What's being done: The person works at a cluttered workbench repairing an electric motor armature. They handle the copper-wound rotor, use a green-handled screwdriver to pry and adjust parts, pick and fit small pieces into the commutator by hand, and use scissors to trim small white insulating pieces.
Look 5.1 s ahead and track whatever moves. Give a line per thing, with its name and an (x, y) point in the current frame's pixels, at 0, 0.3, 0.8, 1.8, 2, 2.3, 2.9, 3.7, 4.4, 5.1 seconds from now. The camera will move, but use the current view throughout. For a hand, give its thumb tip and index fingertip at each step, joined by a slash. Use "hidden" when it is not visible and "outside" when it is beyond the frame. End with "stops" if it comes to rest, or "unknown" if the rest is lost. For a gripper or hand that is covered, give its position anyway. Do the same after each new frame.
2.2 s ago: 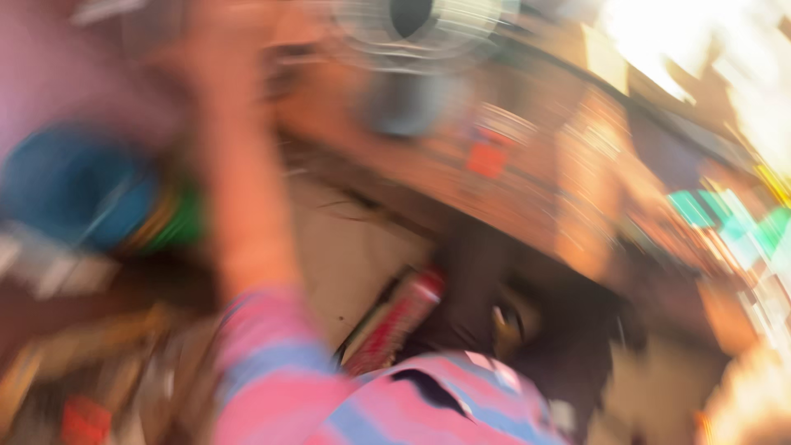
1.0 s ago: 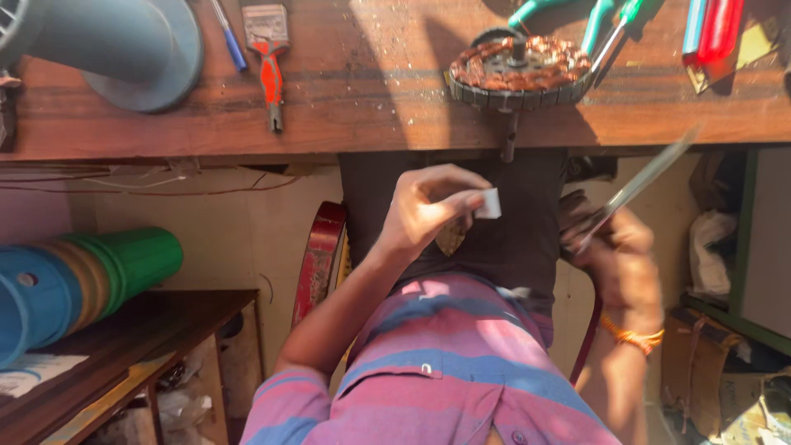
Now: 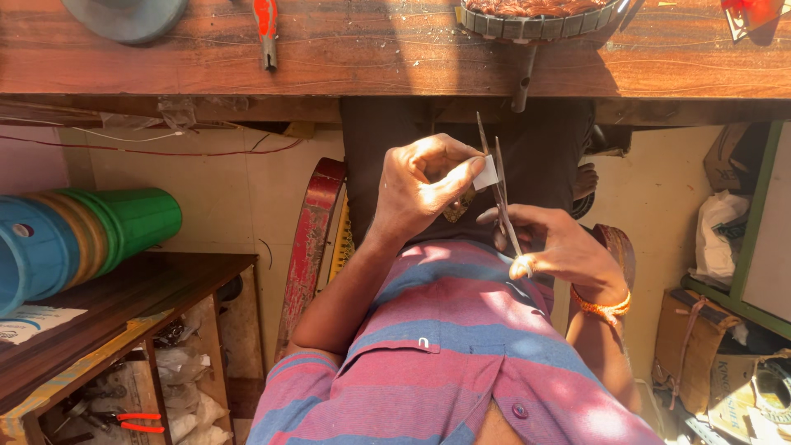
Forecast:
steel scissors: (501, 201) (494, 200) (498, 198) (608, 159) (597, 133) (598, 137) (468, 187) (499, 176) (449, 181) (452, 165)
white insulating paper strip: (486, 172) (474, 170) (472, 173) (505, 162) (518, 169) (489, 159) (449, 142) (427, 108) (425, 123) (422, 106)
left hand: (479, 168)/(481, 159) (464, 166)/(466, 162) (465, 162)/(469, 158) (497, 164)/(493, 155) (496, 188)/(506, 165) (483, 164)/(491, 140) (441, 136)/(443, 126) (414, 114)/(414, 108) (411, 123)/(413, 110) (410, 101)/(414, 100)
right hand: (507, 279)/(484, 225) (501, 261)/(487, 230) (498, 255)/(489, 220) (507, 164)/(535, 146) (516, 178)/(533, 152) (531, 171)/(537, 149) (468, 268)/(441, 226) (488, 251)/(480, 229) (444, 255)/(424, 220) (452, 237)/(440, 210)

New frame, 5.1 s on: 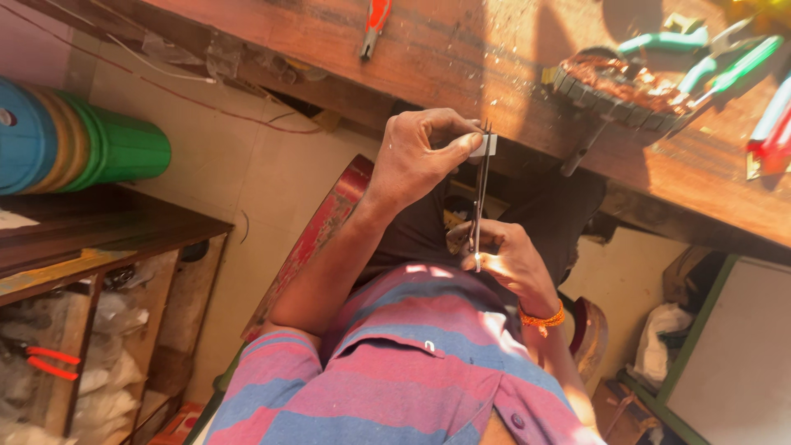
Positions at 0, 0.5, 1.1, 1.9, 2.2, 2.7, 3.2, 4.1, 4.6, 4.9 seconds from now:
steel scissors: (480, 204) (501, 184) (494, 192) (484, 214) (484, 212) (501, 86) (463, 8) outside stops
white insulating paper strip: (483, 145) (479, 79) (492, 110) (488, 140) (484, 141) (417, 109) (416, 121) (454, 174) (484, 178) (491, 172)
left hand: (476, 137)/(477, 136) (469, 82)/(467, 72) (482, 104)/(488, 93) (481, 137)/(482, 128) (480, 136)/(482, 135) (408, 114)/(405, 109) (404, 126)/(406, 115) (445, 178)/(448, 167) (476, 183)/(480, 178) (488, 179)/(485, 174)
right hand: (460, 268)/(454, 240) (468, 239)/(463, 213) (456, 250)/(455, 213) (455, 270)/(450, 234) (465, 261)/(457, 250) (491, 146)/(519, 99) (480, 60)/(479, 45) (458, 183)/(463, 172) (496, 192)/(500, 184) (495, 172)/(494, 168)

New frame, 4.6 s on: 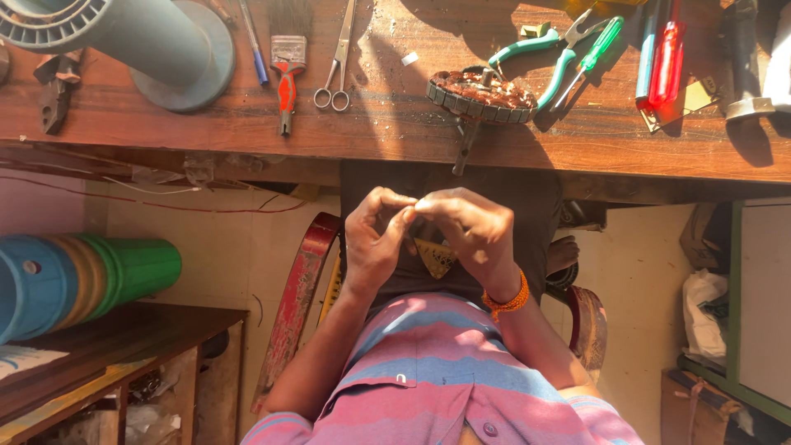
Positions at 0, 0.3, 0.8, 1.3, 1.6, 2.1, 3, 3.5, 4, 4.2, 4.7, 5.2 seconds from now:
white insulating paper strip: (415, 204) (423, 197) (454, 192) (435, 206) (433, 213) (438, 218) (447, 226) (437, 218) (528, 182) (559, 179) (537, 84) (525, 78)
copper-wound motor rotor: (481, 95) (481, 95) (481, 95) (481, 95) (481, 95) (481, 95) (481, 95) (481, 95) (481, 95) (487, 96) (500, 79) (498, 72)
left hand: (412, 210)/(414, 205) (420, 204)/(414, 201) (449, 202)/(445, 190) (430, 211)/(429, 201) (431, 215)/(434, 212) (424, 196)/(425, 192) (444, 237)/(445, 215) (433, 224)/(430, 213) (470, 144)/(509, 84) (483, 120)/(500, 37) (515, 101)/(521, 5) (508, 97)/(513, 23)
right hand: (428, 213)/(426, 205) (428, 196)/(426, 193) (458, 189)/(465, 168) (435, 211)/(441, 205) (444, 219)/(441, 211) (435, 198)/(434, 192) (454, 222)/(457, 226) (442, 217)/(447, 224) (528, 192)/(525, 180) (562, 187)/(561, 180) (542, 84)/(557, 77) (540, 78)/(533, 69)

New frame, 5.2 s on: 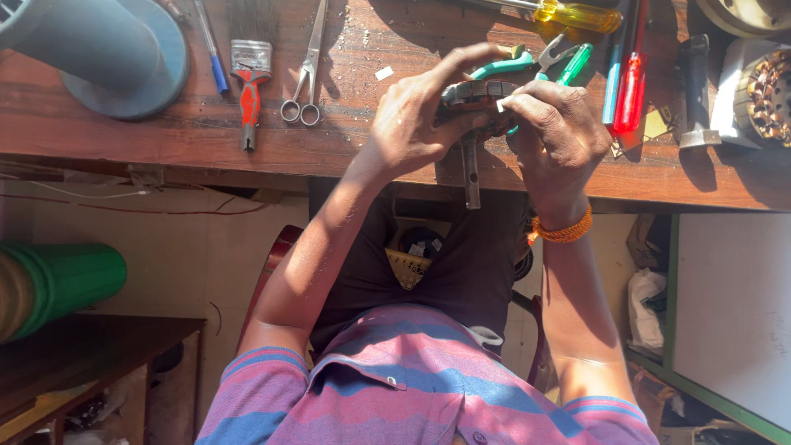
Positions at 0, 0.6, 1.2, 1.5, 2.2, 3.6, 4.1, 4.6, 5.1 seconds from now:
white insulating paper strip: (502, 105) (500, 104) (498, 112) (498, 126) (520, 120) hidden hidden hidden hidden
copper-wound motor rotor: (476, 98) (478, 103) (486, 105) (489, 115) (507, 113) (467, 156) (471, 158) (470, 158) (484, 129)
left hand: (485, 123)/(492, 51) (497, 124)/(502, 81) (491, 117)/(498, 87) (494, 132)/(497, 93) (510, 132)/(510, 96) (490, 174)/(471, 144) (486, 180)/(482, 147) (491, 179)/(476, 152) (471, 165)/(483, 128)
right hand: (516, 105)/(511, 98) (524, 123)/(515, 102) (516, 114)/(517, 112) (512, 136)/(510, 134) (524, 132)/(514, 125) (481, 168)/(490, 144) (489, 175)/(505, 126) (493, 173)/(508, 123) (525, 220)/(541, 156)

